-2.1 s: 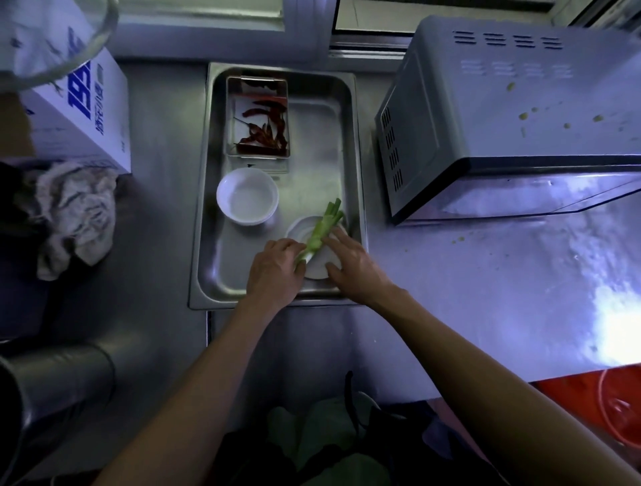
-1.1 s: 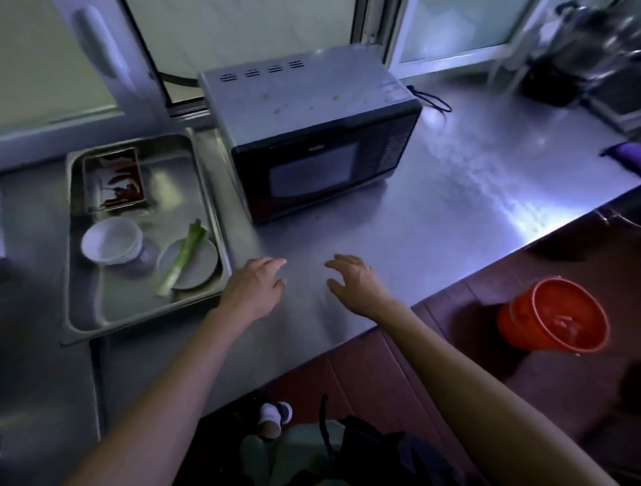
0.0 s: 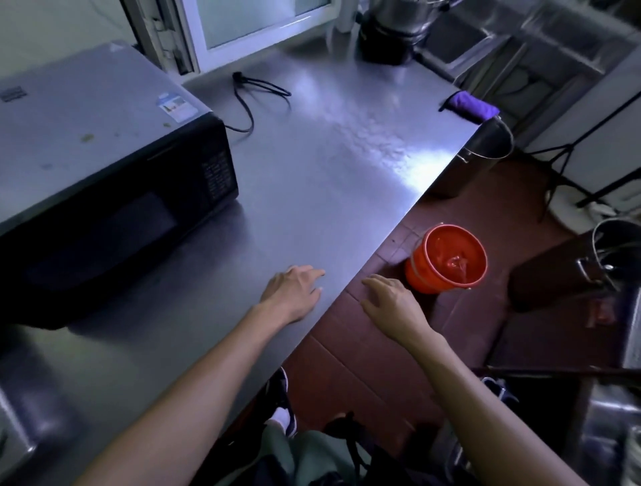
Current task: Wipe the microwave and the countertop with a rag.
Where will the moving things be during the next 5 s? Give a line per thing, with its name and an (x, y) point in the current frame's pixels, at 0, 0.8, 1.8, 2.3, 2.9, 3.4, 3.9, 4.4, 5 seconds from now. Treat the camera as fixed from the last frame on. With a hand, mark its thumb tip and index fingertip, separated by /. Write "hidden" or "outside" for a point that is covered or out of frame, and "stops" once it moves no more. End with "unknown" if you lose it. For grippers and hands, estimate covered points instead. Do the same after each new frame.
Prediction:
purple rag with black trim: (472, 106) (472, 106) (472, 106) (472, 106) (475, 107) (461, 117) (427, 147) (403, 198) (330, 210)
left hand: (321, 284)/(322, 269) (453, 227)/(453, 219) (456, 136)/(453, 132) (456, 112)/(455, 104) (464, 106)/(465, 94) (456, 113)/(453, 110) (425, 150)/(420, 140) (403, 204)/(397, 195) (331, 230)/(318, 209)
right hand: (365, 302)/(362, 285) (493, 255)/(496, 243) (491, 152)/(488, 145) (482, 121)/(483, 110) (475, 117)/(482, 102) (468, 124)/(465, 113) (436, 152)/(427, 138) (413, 201)/(399, 187) (347, 208)/(322, 191)

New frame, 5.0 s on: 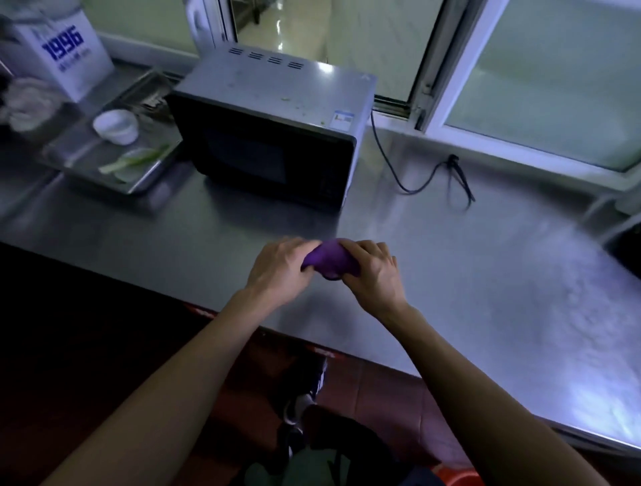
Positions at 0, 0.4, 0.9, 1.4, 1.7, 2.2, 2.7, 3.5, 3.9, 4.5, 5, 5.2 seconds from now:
purple rag with black trim: (330, 259) (327, 158) (321, 107) (313, 107) (304, 104) (284, 96) (225, 78) (262, 87) (323, 101) (346, 84) (321, 74) (297, 78)
left hand: (308, 266)/(319, 244) (306, 167)/(313, 141) (305, 111)/(307, 97) (271, 97)/(276, 94) (252, 101)/(258, 96) (230, 95)/(238, 83) (170, 83)/(177, 83) (199, 87)/(210, 80) (263, 95)/(273, 87) (295, 81)/(301, 78) (273, 74)/(280, 70) (252, 70)/(262, 63)
right hand: (344, 274)/(343, 243) (346, 176)/(344, 142) (342, 125)/(335, 96) (291, 106)/(319, 99) (281, 104)/(309, 96) (262, 99)/(283, 84) (202, 84)/(225, 68) (242, 88)/(267, 80) (306, 102)/(327, 93) (331, 86)/(347, 79) (304, 77)/(319, 70) (279, 83)/(295, 75)

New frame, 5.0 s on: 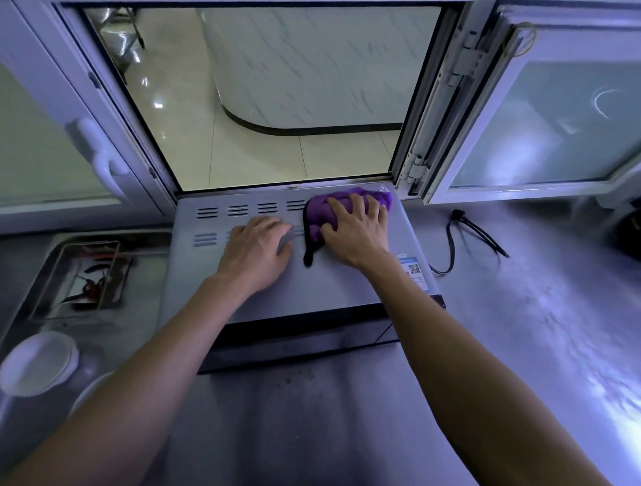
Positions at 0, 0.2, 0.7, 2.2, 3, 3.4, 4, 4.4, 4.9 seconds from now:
purple rag with black trim: (343, 212) (323, 234) (357, 287) (254, 225) (264, 288) (371, 314) (415, 317) (413, 318) (317, 340)
left hand: (287, 240)/(287, 226) (263, 252)/(267, 231) (289, 282)/(296, 264) (178, 266)/(184, 257) (191, 299)/(199, 282) (283, 318)/(291, 300) (344, 314)/(351, 300) (337, 309)/(354, 296) (209, 331)/(239, 317)
right hand: (326, 226)/(332, 204) (304, 252)/(311, 226) (338, 306)/(348, 271) (231, 242)/(245, 213) (244, 310)/(260, 277) (345, 335)/(362, 304) (390, 317)/(432, 304) (391, 317)/(433, 314) (290, 338)/(336, 333)

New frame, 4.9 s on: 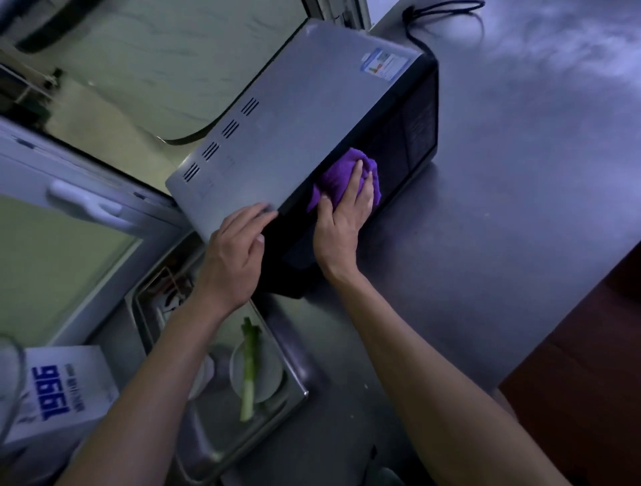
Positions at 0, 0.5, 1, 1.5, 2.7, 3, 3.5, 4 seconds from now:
purple rag with black trim: (347, 181) (281, 273) (340, 226) (438, 128) (314, 299) (333, 327) (340, 324) (333, 304)
left hand: (255, 234)/(271, 211) (234, 286)/(246, 252) (292, 214)/(301, 188) (377, 125)/(382, 105) (262, 319)/(268, 295) (289, 344)/(292, 322) (337, 354)/(330, 332) (348, 340)/(325, 310)
right hand: (323, 195)/(359, 165) (248, 284)/(284, 256) (320, 229)/(349, 209) (426, 128)/(447, 121) (313, 311)/(309, 297) (337, 340)/(332, 309) (361, 338)/(347, 314) (351, 313)/(333, 293)

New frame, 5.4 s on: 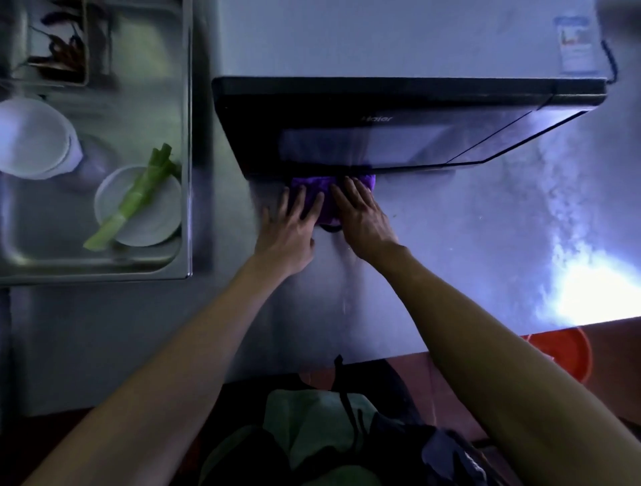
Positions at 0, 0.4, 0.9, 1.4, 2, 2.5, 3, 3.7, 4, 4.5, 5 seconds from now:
purple rag with black trim: (330, 197) (388, 193) (448, 188) (394, 213) (298, 263) (228, 293) (240, 329) (341, 285) (391, 251) (444, 229) (446, 288)
left hand: (312, 240)/(317, 192) (368, 225)/(377, 184) (424, 217)/(439, 180) (371, 253)/(377, 216) (278, 298)/(276, 262) (205, 336)/(206, 301) (228, 379)/(230, 342) (338, 329)/(335, 301) (384, 292)/(383, 266) (427, 262)/(433, 239) (422, 318)/(434, 295)
right hand: (344, 217)/(338, 181) (399, 208)/(394, 178) (456, 204)/(453, 175) (390, 244)/(392, 207) (305, 282)/(301, 254) (241, 314)/(221, 287) (251, 341)/(242, 320) (353, 295)/(342, 277) (402, 261)/(393, 246) (449, 243)/(442, 217) (443, 310)/(445, 280)

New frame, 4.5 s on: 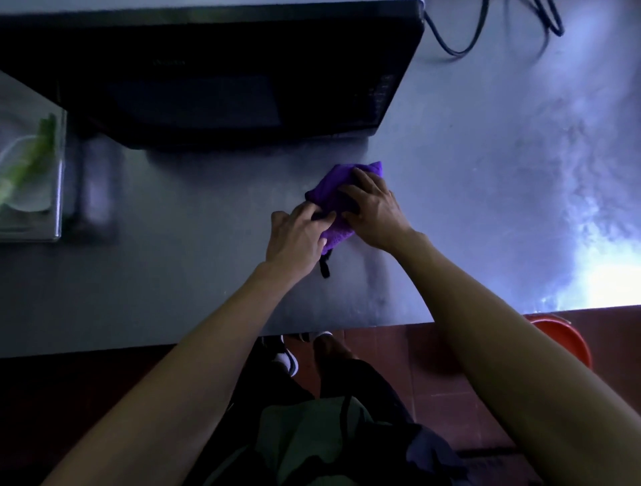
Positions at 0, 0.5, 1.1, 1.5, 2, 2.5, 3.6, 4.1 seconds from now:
purple rag with black trim: (340, 200) (336, 268) (244, 266) (235, 296) (306, 328) (507, 383) outside outside
left hand: (322, 236)/(330, 211) (309, 293)/(325, 270) (215, 273)/(227, 256) (221, 323)/(223, 298) (286, 344)/(298, 329) (453, 373)/(478, 360) outside outside
right hand: (345, 214)/(342, 187) (336, 287)/(344, 256) (248, 278)/(253, 254) (237, 313)/(246, 278) (310, 346)/(318, 313) (489, 394)/(499, 369) outside outside

